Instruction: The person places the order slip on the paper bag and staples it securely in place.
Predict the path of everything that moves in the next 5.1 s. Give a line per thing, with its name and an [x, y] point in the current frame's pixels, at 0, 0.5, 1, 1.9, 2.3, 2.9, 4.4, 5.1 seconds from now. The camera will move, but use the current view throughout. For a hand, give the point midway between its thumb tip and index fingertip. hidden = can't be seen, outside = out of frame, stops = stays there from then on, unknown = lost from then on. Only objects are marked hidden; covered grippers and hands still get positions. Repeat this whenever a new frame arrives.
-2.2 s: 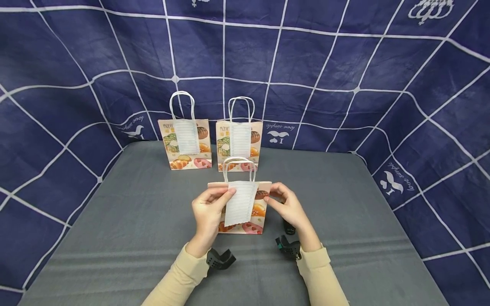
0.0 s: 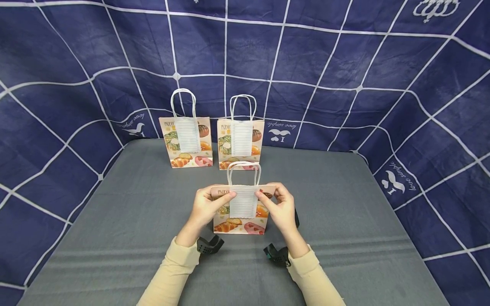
black stapler: [291, 220] [291, 220] [291, 220] [289, 215] [289, 214] [291, 212] [287, 182] [284, 178]
right hand: [258, 193] [258, 193] [285, 184] [289, 200] [285, 204] [286, 203] [281, 167] [273, 164]

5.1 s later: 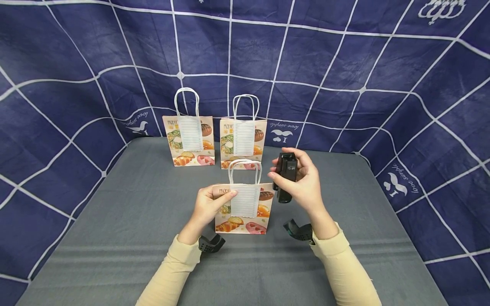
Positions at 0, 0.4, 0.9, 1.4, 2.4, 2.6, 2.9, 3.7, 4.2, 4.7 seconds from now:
black stapler: [286, 178] [272, 181] [256, 176] [250, 173] [248, 174] stops
right hand: [275, 163] [260, 167] [243, 164] [238, 164] [235, 164] [235, 163] [235, 163] [234, 165] [234, 168] [256, 164]

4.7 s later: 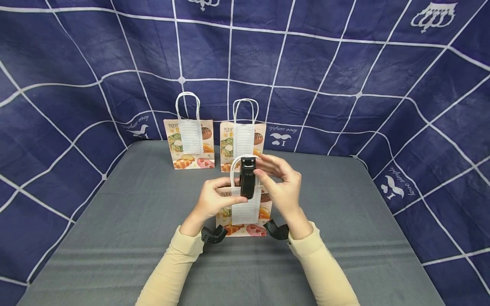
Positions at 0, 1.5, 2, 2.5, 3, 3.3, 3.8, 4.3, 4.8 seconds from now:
black stapler: [247, 178] [249, 179] [247, 180] [248, 174] [249, 165] [250, 162] [249, 159] [245, 157] [222, 152]
left hand: [239, 193] [240, 197] [240, 196] [240, 189] [236, 174] [237, 172] [240, 170] [235, 166] [215, 163]
right hand: [256, 165] [247, 197] [245, 195] [245, 188] [247, 172] [248, 170] [250, 166] [246, 171] [255, 164]

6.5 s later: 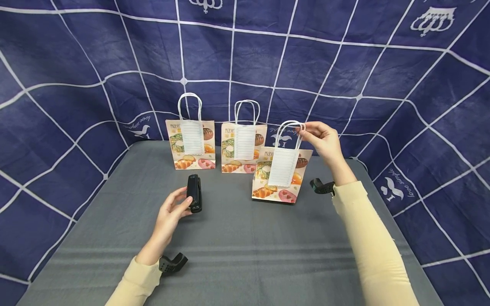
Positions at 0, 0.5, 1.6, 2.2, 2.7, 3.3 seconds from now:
paper bag with bakery print and white handles: [280, 175] [291, 164] [298, 158] stops
white lined order slip: [283, 167] [293, 156] [299, 151] stops
black stapler: [194, 193] [190, 202] [189, 206] stops
left hand: [183, 194] [179, 202] [178, 206] [178, 208] [177, 206] [172, 195]
right hand: [300, 129] [311, 119] [318, 119] [318, 121] [318, 120] [322, 122]

